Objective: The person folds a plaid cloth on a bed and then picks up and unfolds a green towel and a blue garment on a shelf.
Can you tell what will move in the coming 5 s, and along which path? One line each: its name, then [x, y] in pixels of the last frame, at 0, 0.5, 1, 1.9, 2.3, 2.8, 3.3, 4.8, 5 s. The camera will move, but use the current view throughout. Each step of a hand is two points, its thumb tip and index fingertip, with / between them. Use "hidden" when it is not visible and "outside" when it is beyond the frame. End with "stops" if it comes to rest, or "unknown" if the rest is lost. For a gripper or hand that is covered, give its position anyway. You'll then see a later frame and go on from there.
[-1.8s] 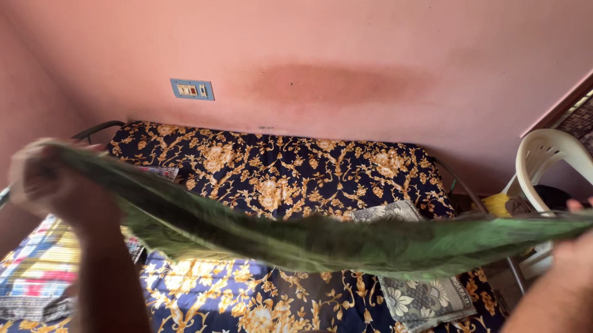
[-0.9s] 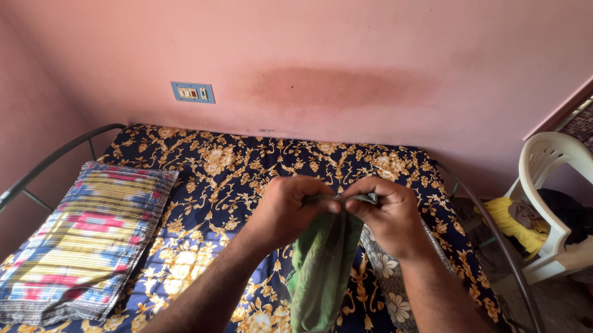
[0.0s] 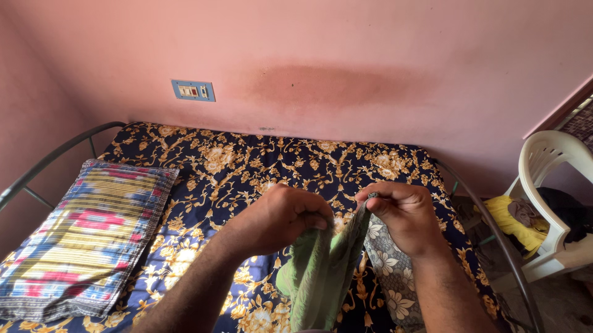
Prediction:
green floral towel: [318, 271] [318, 278] [308, 278] [297, 265] [295, 254] [283, 262] [279, 259] [278, 236] [263, 245]
left hand: [325, 225]/[331, 219] [345, 232]/[349, 222] [341, 231]/[345, 227] [321, 208]/[325, 198] [279, 186]/[281, 177] [270, 185]/[272, 177] [265, 190]/[266, 182] [188, 162]/[185, 155] [186, 164]/[182, 157]
right hand: [370, 202]/[363, 196] [354, 205]/[349, 201] [352, 201]/[348, 193] [302, 274]/[300, 250] [329, 285]/[318, 273] [324, 287]/[310, 291] [329, 314]/[325, 304] [400, 232]/[404, 218] [388, 253]/[384, 247]

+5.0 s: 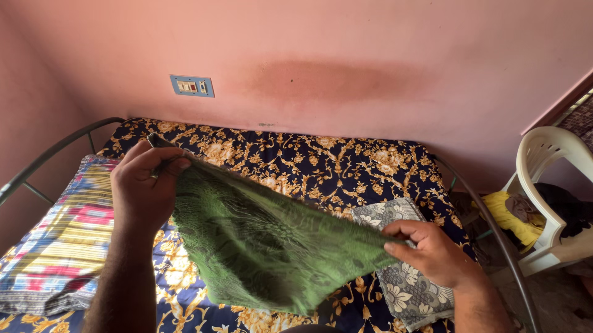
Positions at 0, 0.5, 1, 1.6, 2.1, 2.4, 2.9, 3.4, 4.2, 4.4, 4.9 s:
green floral towel: [264, 240] [274, 251] [266, 242] [249, 240] [250, 251] [253, 253] [259, 237] [264, 226] [291, 229] [314, 229] [340, 227]
left hand: [185, 159]/[181, 152] [183, 156]/[178, 149] [181, 156]/[179, 152] [196, 164]/[194, 157] [223, 181]/[224, 174] [219, 180]/[220, 172] [206, 177]/[207, 166] [190, 168]/[189, 158] [195, 172]/[194, 163] [205, 180]/[206, 172] [217, 200]/[217, 188]
right hand: [388, 248]/[384, 242] [410, 273]/[417, 274] [382, 268]/[384, 267] [340, 269]/[332, 267] [315, 303]/[314, 294] [316, 310]/[316, 290] [357, 253]/[359, 252] [390, 237]/[379, 229] [425, 214]/[427, 207] [456, 200]/[457, 195] [489, 191]/[503, 177]

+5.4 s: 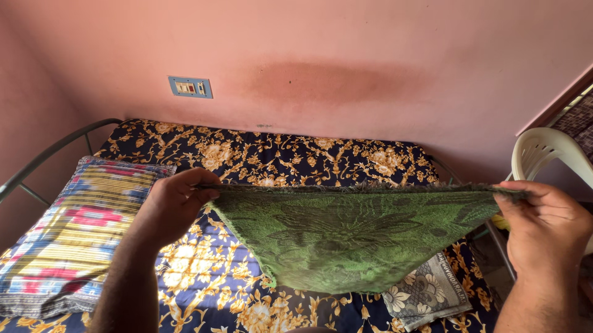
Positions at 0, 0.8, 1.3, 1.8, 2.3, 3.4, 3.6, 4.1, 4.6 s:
green floral towel: [343, 233] [318, 173] [320, 144] [292, 268] [294, 282] [294, 283] [294, 270] [295, 251] [295, 244]
left hand: [217, 194]/[218, 184] [233, 97]/[233, 98] [216, 117]/[216, 123] [221, 327]/[222, 324] outside outside [228, 287]/[226, 289] [244, 217]/[241, 212] [255, 270]/[245, 263]
right hand: [498, 196]/[505, 189] [434, 107]/[432, 103] [427, 135]/[428, 132] [366, 326]/[362, 320] outside outside [374, 315]/[371, 314] [360, 230]/[358, 229] [336, 271]/[348, 262]

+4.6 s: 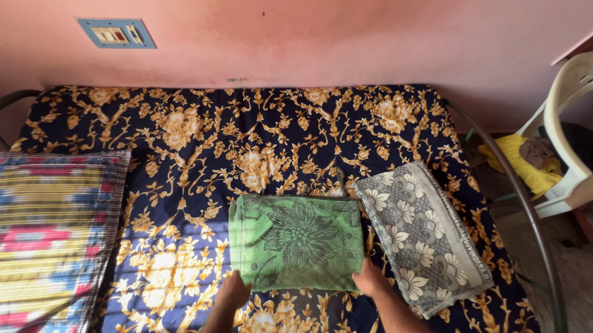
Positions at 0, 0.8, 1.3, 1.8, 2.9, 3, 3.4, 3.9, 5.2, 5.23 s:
green floral towel: [296, 242] [298, 243] [297, 245] [297, 251] [303, 240] [304, 240] [303, 235] [298, 236] [305, 301] [305, 297]
left hand: [251, 284]/[238, 274] [240, 283]/[235, 283] [244, 288]/[235, 288] [249, 256]/[229, 247] [254, 207]/[246, 206] [253, 207]/[248, 205] [249, 195]/[242, 191] [252, 252]/[230, 246] [242, 331]/outside [241, 324]/[242, 332]
right hand: [353, 273]/[365, 256] [365, 268]/[366, 266] [366, 275]/[368, 274] [357, 247]/[371, 239] [351, 204]/[352, 198] [352, 204]/[353, 200] [351, 193]/[354, 189] [360, 256]/[382, 248] [393, 321]/[393, 321] [392, 314]/[391, 315]

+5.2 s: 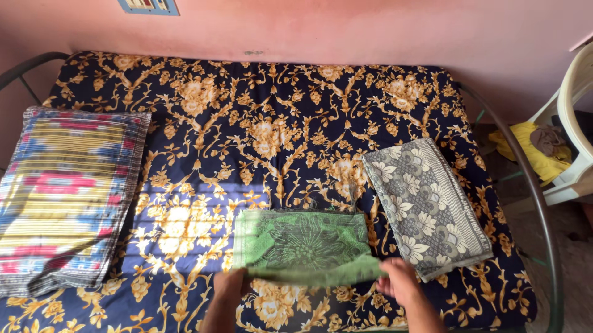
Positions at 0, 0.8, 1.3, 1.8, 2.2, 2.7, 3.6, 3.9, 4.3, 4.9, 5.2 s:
green floral towel: [304, 248] [298, 227] [298, 226] [301, 225] [323, 210] [334, 216] [339, 222] [340, 223] [339, 223] [368, 207] [380, 202]
left hand: [246, 267]/[246, 275] [258, 242]/[235, 241] [250, 241]/[235, 252] [263, 225]/[256, 222] [335, 228]/[335, 217] [343, 242]/[346, 227] [319, 225]/[305, 229] [329, 225]/[306, 224] [325, 220]/[324, 228] [323, 195]/[343, 199] [308, 199]/[346, 201]
right hand: [381, 265]/[381, 267] [344, 244]/[360, 230] [348, 235]/[366, 230] [353, 240]/[369, 237] [351, 214]/[349, 218] [359, 227]/[358, 215] [360, 224]/[368, 216] [358, 231]/[368, 229] [357, 231]/[356, 232] [394, 224]/[386, 210] [411, 230]/[402, 207]

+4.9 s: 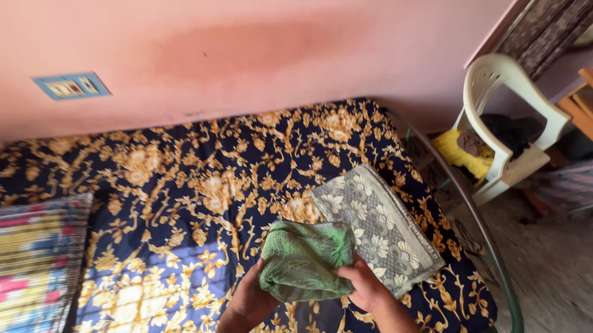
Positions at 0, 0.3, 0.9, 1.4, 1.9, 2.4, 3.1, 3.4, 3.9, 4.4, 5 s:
green floral towel: [308, 260] [307, 262] [324, 319] outside outside outside outside outside outside outside outside
left hand: [259, 260]/[283, 256] [235, 276]/[278, 265] [302, 318]/[288, 287] outside outside outside outside outside outside outside outside
right hand: [335, 272]/[328, 257] [336, 288]/[330, 261] [366, 324]/[377, 307] outside/[385, 298] outside outside outside outside outside outside outside

